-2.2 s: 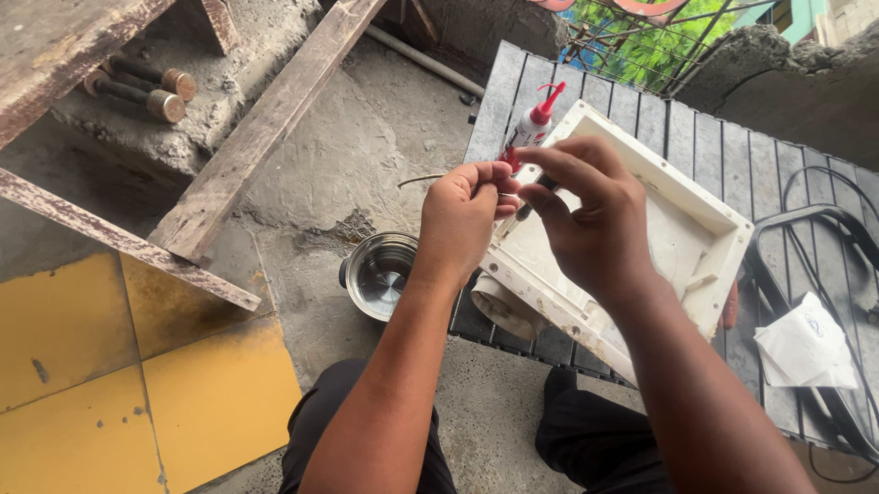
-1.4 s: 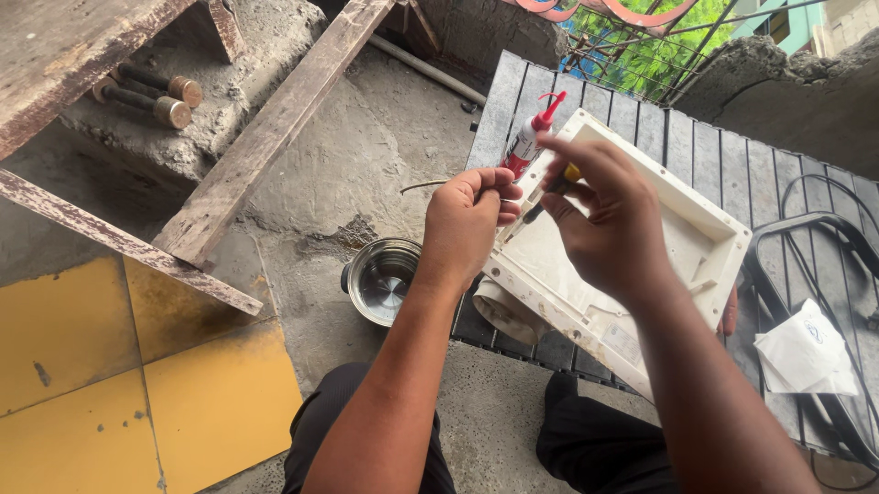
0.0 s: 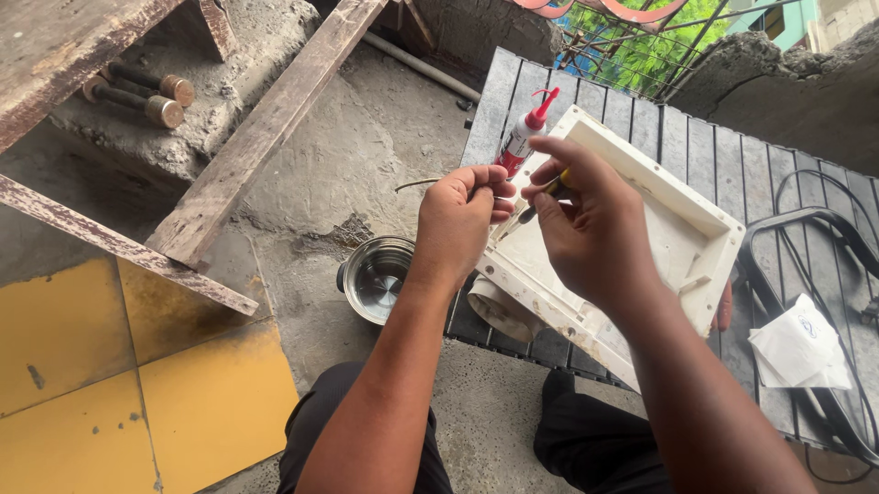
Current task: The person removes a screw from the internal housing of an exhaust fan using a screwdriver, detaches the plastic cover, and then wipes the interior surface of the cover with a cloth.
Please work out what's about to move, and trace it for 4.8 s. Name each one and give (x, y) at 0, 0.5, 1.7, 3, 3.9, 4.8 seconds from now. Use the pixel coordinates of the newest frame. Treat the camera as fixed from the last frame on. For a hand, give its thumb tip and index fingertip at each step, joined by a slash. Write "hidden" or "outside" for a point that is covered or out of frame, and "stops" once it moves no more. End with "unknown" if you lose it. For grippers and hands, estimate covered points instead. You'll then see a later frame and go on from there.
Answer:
white plastic ring-shaped fan cover: (540, 258) (540, 258) (540, 258) (682, 192) outside (796, 271)
black and yellow screwdriver: (548, 189) hidden hidden hidden hidden (795, 353)
left hand: (489, 180)/(510, 174) (488, 181)/(506, 176) (502, 183)/(519, 175) (545, 195)/(556, 197) (704, 178)/(715, 187) (713, 203)/(711, 204)
right hand: (536, 197)/(529, 153) (545, 224)/(516, 215) (540, 202)/(543, 194) (635, 289)/(631, 237) (784, 320)/(817, 268) (716, 303)/(742, 270)

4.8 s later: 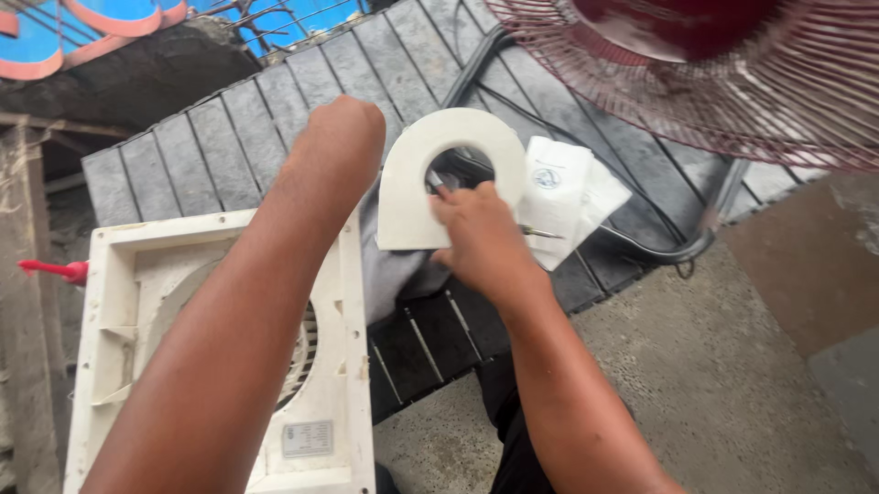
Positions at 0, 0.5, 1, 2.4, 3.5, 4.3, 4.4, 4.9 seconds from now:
white plastic ring-shaped fan cover: (448, 178) (436, 193) stops
black and yellow screwdriver: (536, 232) (712, 277) (697, 258) hidden hidden hidden hidden hidden
white paper napkin with blue logo: (555, 192) (555, 192) (584, 205) (567, 220) (537, 266) stops
white paper napkin with blue logo: (604, 196) (604, 196) (604, 196) (545, 156) (538, 193) stops
left hand: (359, 151)/(366, 148) (525, 196)/(537, 194) (553, 185)/(541, 180) (518, 180)/(519, 169) (519, 276)/(513, 259) (510, 274)/(532, 252) (507, 274)/(530, 246) (505, 285)/(530, 246)
right hand: (439, 246)/(432, 196) (606, 199)/(634, 184) (629, 188)/(641, 165) (584, 238)/(582, 213) (563, 278)/(562, 264) (568, 286)/(556, 263) (569, 287)/(557, 263) (579, 286)/(551, 263)

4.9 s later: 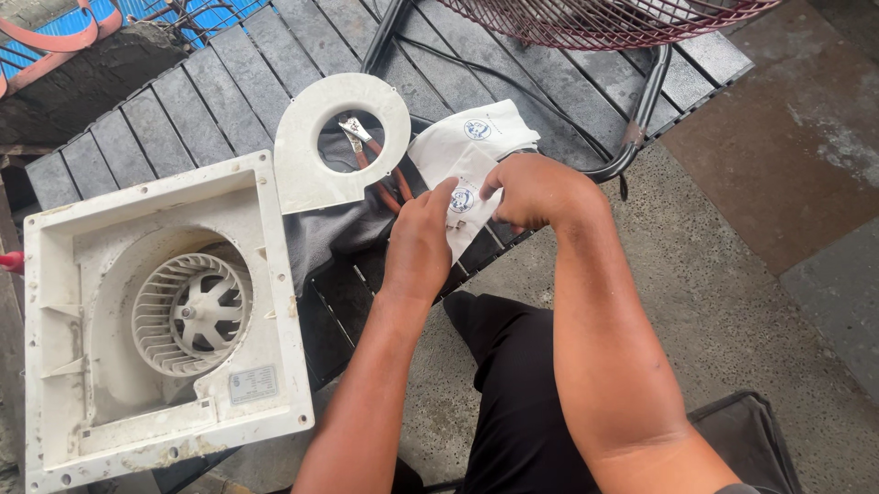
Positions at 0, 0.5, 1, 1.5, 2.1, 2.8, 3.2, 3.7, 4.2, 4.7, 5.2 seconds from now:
white plastic ring-shaped fan cover: (341, 141) (342, 141) (352, 136) (350, 124) (62, 327) outside outside outside outside (356, 466) (362, 469)
black and yellow screwdriver: hidden (499, 193) (480, 158) (480, 162) stops
small black-handled brush: hidden hidden hidden hidden hidden hidden (43, 465) outside outside (302, 444) (311, 406)
white paper napkin with blue logo: (467, 203) (451, 225) stops
left hand: (435, 223)/(452, 181) (388, 192)/(373, 161) (379, 158)/(378, 146) (356, 199)/(353, 196) outside outside outside outside outside/(228, 488) (256, 462)/(302, 441) (269, 448)/(320, 436)
right hand: (510, 216)/(484, 200) (483, 125)/(482, 120) (475, 130)/(497, 104) (463, 82)/(411, 112) (162, 217)/(175, 229) (198, 178)/(213, 164) (48, 475)/(69, 447) outside outside/(252, 483) (300, 444)/(312, 427) (306, 411)/(314, 403)

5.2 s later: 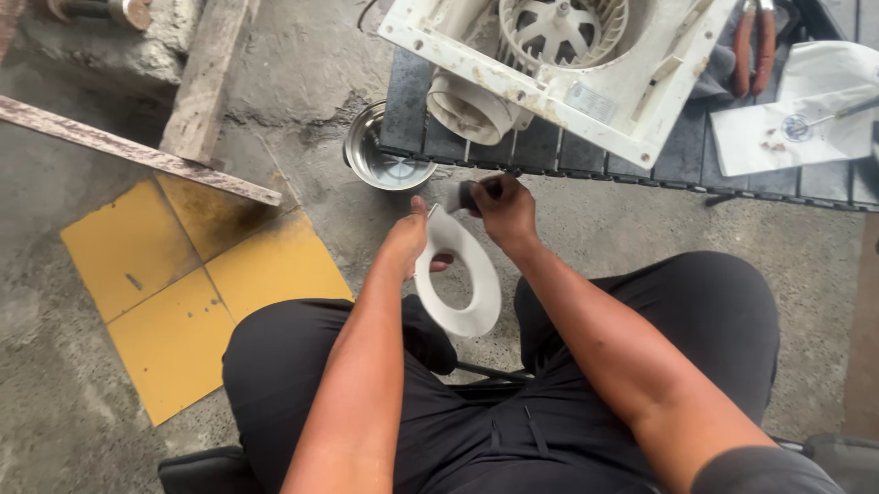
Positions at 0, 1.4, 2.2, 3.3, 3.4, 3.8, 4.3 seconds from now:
white plastic ring-shaped fan cover: (455, 274) (452, 249) (435, 236) (458, 221) (440, 219) (455, 222) (455, 221)
small black-handled brush: (475, 193) (447, 204) (483, 214) (482, 187) (442, 201) (500, 185) (492, 180)
left hand: (419, 196)/(446, 225) (418, 192)/(433, 200) (405, 188)/(415, 189) (429, 212)/(429, 197) stops
right hand: (471, 193)/(476, 194) (452, 202)/(458, 199) (479, 201)/(489, 210) (474, 178)/(478, 182) (456, 202)/(460, 200) (496, 180)/(501, 184) (482, 170)/(491, 165)

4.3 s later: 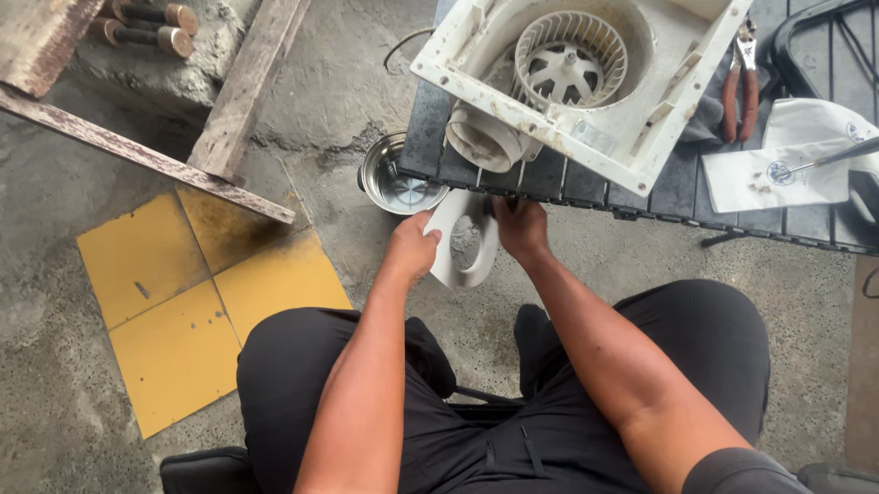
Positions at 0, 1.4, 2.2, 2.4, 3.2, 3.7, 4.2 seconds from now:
white plastic ring-shaped fan cover: (463, 240) (450, 242) (453, 242) (449, 236) (428, 249) (437, 225) (425, 220)
small black-handled brush: (499, 204) (455, 208) (481, 205) (492, 237) (457, 273) (499, 212) (462, 261)
left hand: (437, 229)/(438, 214) (430, 218)/(427, 202) (435, 211)/(432, 202) (429, 204)/(425, 195) (409, 228)/(410, 214) (404, 209)/(416, 198) (391, 205)/(401, 198)
right hand: (490, 195)/(498, 191) (457, 209)/(459, 207) (483, 211)/(493, 216) (489, 227)/(497, 234) (468, 272)/(468, 257) (498, 227)/(493, 211) (481, 269)/(475, 249)

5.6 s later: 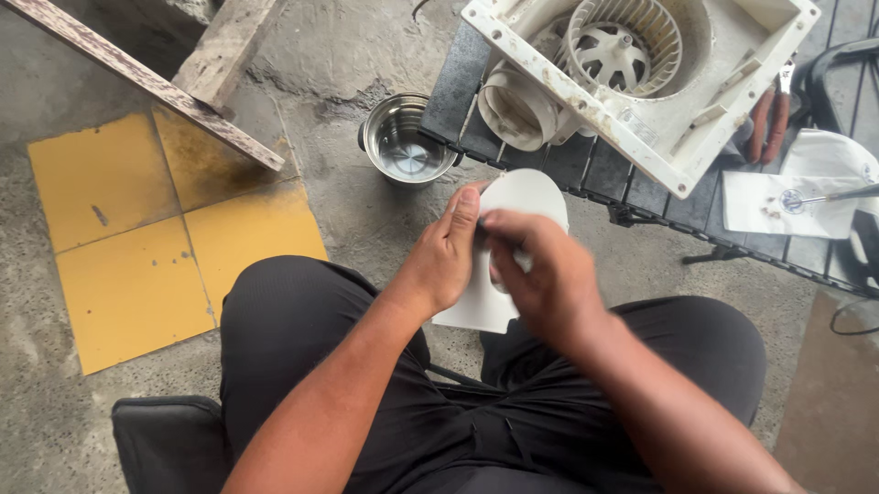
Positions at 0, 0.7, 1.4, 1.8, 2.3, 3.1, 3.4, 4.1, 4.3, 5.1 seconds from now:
white plastic ring-shaped fan cover: (505, 251) (493, 235) (498, 243) (491, 227) (504, 235) (504, 237) (473, 208) (466, 208) (488, 266) (493, 242)
small black-handled brush: (486, 236) (452, 294) (536, 172) (479, 257) (515, 190) (553, 189) (557, 191) (579, 175) (548, 198) (520, 191)
left hand: (469, 186)/(487, 176) (449, 180)/(469, 189) (464, 192)/(490, 199) (458, 181)/(454, 167) (468, 187)/(482, 192) (486, 196)/(491, 170) (443, 182)/(452, 147) (426, 206)/(417, 153) (436, 212)/(443, 182) (467, 229)/(465, 226)
right hand: (508, 229)/(509, 210) (482, 290)/(472, 266) (532, 191)/(536, 173) (486, 281)/(488, 262) (522, 198)/(531, 184) (542, 190)/(557, 177) (559, 181)/(570, 177) (559, 189)/(570, 157) (525, 218)/(531, 184) (514, 204)/(523, 181)

